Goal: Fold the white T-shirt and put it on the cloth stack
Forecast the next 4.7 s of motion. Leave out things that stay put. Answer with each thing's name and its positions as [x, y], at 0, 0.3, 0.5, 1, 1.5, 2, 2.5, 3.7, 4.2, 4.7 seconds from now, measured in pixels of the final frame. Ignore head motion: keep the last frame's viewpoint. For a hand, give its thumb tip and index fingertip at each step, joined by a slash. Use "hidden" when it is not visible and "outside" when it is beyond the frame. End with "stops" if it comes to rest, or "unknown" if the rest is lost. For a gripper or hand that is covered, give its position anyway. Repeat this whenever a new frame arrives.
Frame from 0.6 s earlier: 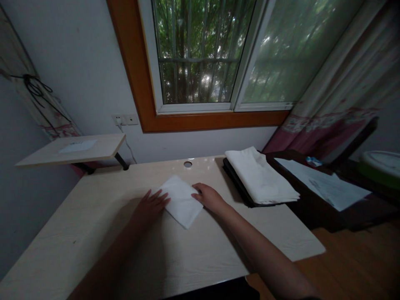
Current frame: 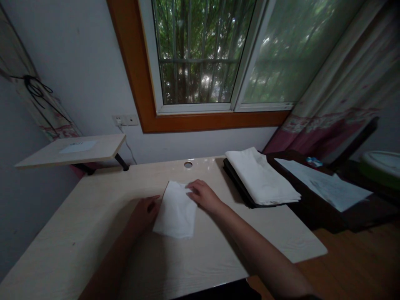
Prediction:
left hand: [158, 204]/[159, 197] [163, 220]/[161, 198] [157, 206]/[155, 191] [150, 195]/[145, 186] [150, 199]/[144, 184] [154, 203]/[149, 186] [154, 203]/[156, 191] [178, 205]/[181, 194] [152, 201]/[152, 192] [151, 209]/[154, 199]
right hand: [190, 195]/[187, 191] [188, 192]/[187, 184] [192, 192]/[192, 186] [188, 193]/[190, 188] [191, 186]/[191, 186] [194, 185]/[196, 185] [193, 185]/[191, 176] [199, 197]/[195, 187] [197, 200]/[193, 190] [185, 194]/[182, 183]

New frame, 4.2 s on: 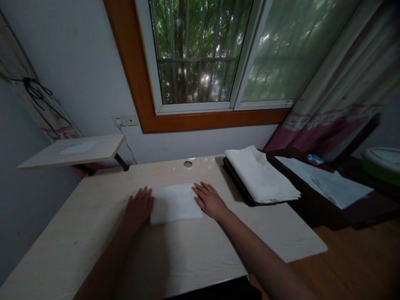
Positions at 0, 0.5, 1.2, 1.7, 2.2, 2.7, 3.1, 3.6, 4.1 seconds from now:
white T-shirt: [176, 203] [175, 203] [177, 209] [177, 208] [178, 210] [178, 212] [186, 202] [251, 158] hidden
left hand: [151, 200]/[152, 191] [151, 208]/[153, 198] [147, 202]/[151, 195] [163, 200]/[159, 188] [167, 190]/[155, 180] [166, 195]/[156, 178] [163, 193]/[154, 178] [161, 191]/[159, 181] [162, 191]/[161, 184]
right hand: [197, 199]/[193, 189] [184, 192]/[181, 182] [190, 208]/[195, 209] [187, 201]/[188, 193] [187, 203]/[188, 190] [183, 195]/[179, 187] [190, 186]/[191, 183] [248, 143]/[247, 143] unknown

